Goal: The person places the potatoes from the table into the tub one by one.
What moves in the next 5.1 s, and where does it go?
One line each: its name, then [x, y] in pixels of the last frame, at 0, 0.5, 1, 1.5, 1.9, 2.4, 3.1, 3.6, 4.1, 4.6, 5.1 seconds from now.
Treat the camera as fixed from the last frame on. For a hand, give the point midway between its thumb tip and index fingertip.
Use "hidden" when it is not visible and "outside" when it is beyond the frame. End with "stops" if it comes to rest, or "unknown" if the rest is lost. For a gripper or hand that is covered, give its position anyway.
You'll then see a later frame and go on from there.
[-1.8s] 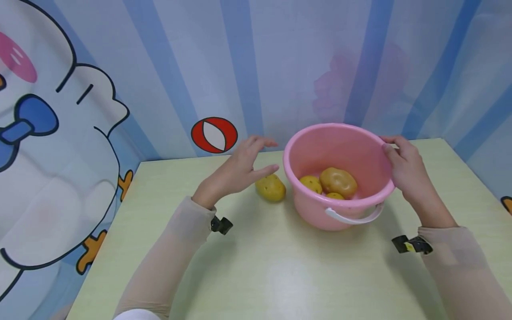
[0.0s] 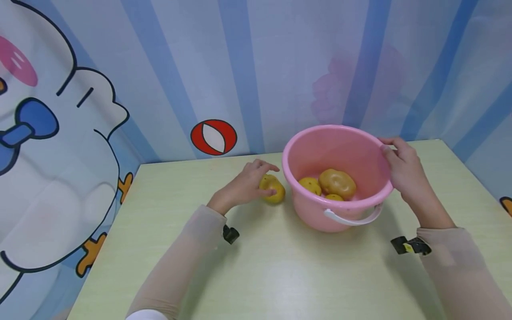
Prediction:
yellow potato: [270, 189] [270, 189] [270, 189] [272, 190] [272, 191] [272, 190] [270, 189] [266, 186] [263, 181] [262, 176] [261, 172]
left hand: [276, 180] [277, 183] [277, 185] [277, 187] [277, 187] [278, 188] [275, 188] [273, 186] [270, 182] [268, 177] [268, 174]

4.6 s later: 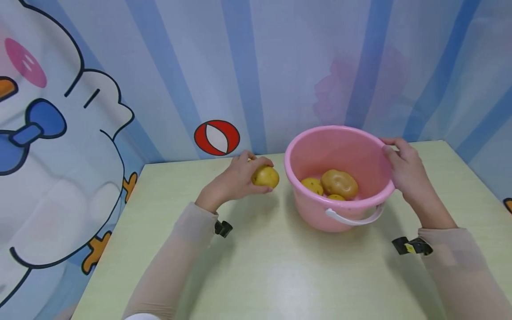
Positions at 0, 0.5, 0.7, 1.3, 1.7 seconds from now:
yellow potato: [264, 176] [264, 172] [264, 170] [264, 164] [266, 156]
left hand: [271, 178] [270, 174] [271, 172] [271, 167] [275, 160]

